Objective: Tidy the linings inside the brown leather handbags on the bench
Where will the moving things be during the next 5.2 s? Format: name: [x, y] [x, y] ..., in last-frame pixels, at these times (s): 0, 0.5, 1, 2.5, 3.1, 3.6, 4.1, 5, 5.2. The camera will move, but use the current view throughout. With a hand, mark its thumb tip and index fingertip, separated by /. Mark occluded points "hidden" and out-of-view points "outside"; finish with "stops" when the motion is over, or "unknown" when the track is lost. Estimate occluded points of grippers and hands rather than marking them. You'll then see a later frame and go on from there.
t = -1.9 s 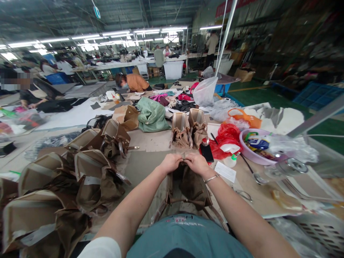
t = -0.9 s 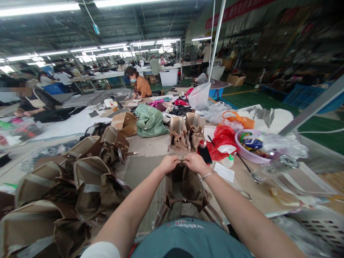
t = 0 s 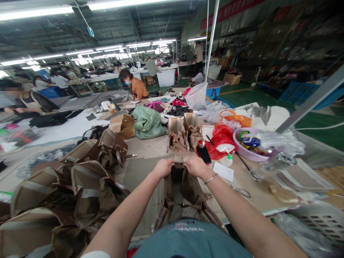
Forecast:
brown leather handbag: [181, 191] [182, 191] [181, 190] [184, 191] [171, 181] [167, 165] [186, 177] [180, 186] [181, 187]
left hand: [174, 164]/[172, 166] [175, 164]/[175, 165] [175, 163]/[175, 164] [185, 167]/[184, 166] [170, 153]/[172, 156] unknown
right hand: [184, 164]/[187, 166] [183, 165]/[185, 166] [183, 163]/[185, 165] [192, 173]/[198, 177] [221, 163]/[214, 161] [209, 169]/[202, 158] [205, 188]/[203, 184] [215, 219]/[210, 194] [199, 193]/[191, 179]

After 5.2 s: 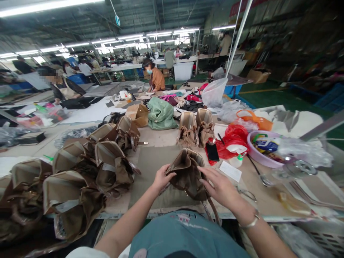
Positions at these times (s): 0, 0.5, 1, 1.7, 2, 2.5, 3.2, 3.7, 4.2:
left hand: [174, 173]/[173, 165] [174, 171]/[175, 166] [174, 169]/[176, 165] [173, 166]/[174, 164] [173, 166]/[173, 168] [172, 165]/[172, 167] [172, 164]/[173, 167] [177, 165]/[174, 160] [175, 158]/[174, 162]
right hand: [204, 181]/[198, 168] [182, 166]/[185, 167] [179, 160]/[182, 162] [177, 159]/[180, 160] [177, 159]/[180, 160] [179, 157]/[181, 158] [178, 156]/[179, 152] [178, 155]/[180, 155] [183, 152]/[182, 150]

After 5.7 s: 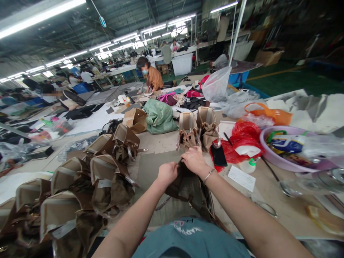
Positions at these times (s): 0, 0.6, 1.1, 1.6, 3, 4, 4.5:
brown leather handbag: [189, 188] [188, 185] [188, 183] [188, 184] [191, 201] [192, 201] [192, 198]
left hand: [177, 166]/[175, 170] [180, 162]/[179, 164] [181, 163]/[179, 161] [182, 159]/[178, 161] [167, 204]/[168, 213] [190, 185]/[187, 184] [188, 179]/[186, 181]
right hand: [183, 160]/[184, 161] [183, 159]/[184, 160] [198, 181]/[200, 161] [201, 207]/[210, 179] [210, 178]/[201, 167] [206, 186]/[203, 181] [207, 184]/[204, 178]

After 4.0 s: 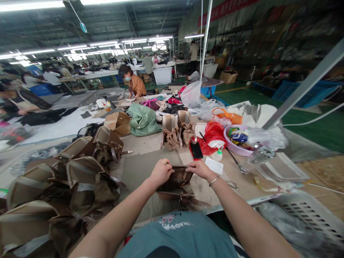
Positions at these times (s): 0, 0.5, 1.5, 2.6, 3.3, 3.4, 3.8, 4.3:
right hand: [187, 170]/[184, 167] [187, 168]/[185, 165] [187, 168]/[183, 163] [190, 163]/[189, 167] [184, 165]/[184, 166] [184, 165]/[184, 167] [185, 167]/[183, 165] [184, 162]/[184, 165]

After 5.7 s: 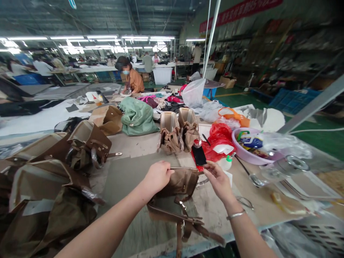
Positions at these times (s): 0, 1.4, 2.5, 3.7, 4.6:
brown leather handbag: [175, 195] outside outside outside outside
left hand: [173, 171]/[168, 174] [163, 239]/[157, 234] [165, 232]/[159, 228] [157, 217]/[152, 214] [157, 215]/[154, 212]
right hand: [206, 171]/[208, 163] [193, 257]/[189, 254] [174, 244]/[176, 226] [177, 235]/[180, 232] [159, 233]/[170, 223]

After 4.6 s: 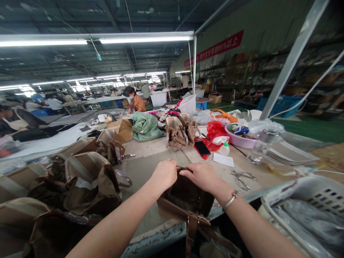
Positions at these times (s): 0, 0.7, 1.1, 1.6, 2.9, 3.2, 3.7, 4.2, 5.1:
brown leather handbag: [186, 198] [191, 203] [195, 202] [194, 204] [191, 201] [180, 201] [186, 200] [186, 201] [179, 203]
left hand: [178, 166]/[175, 169] [170, 178]/[177, 163] [186, 168]/[182, 169] [183, 168]/[179, 167] [182, 174]/[178, 159] [167, 172]/[174, 157] [177, 168]/[174, 169] [177, 167]/[175, 170] [172, 171]/[173, 167]
right hand: [182, 171]/[188, 174] [194, 172]/[199, 177] [197, 173]/[202, 179] [189, 174]/[194, 176] [188, 166]/[192, 171] [187, 166]/[191, 173] [184, 171]/[183, 168] [181, 168]/[187, 172] [181, 167]/[187, 171]

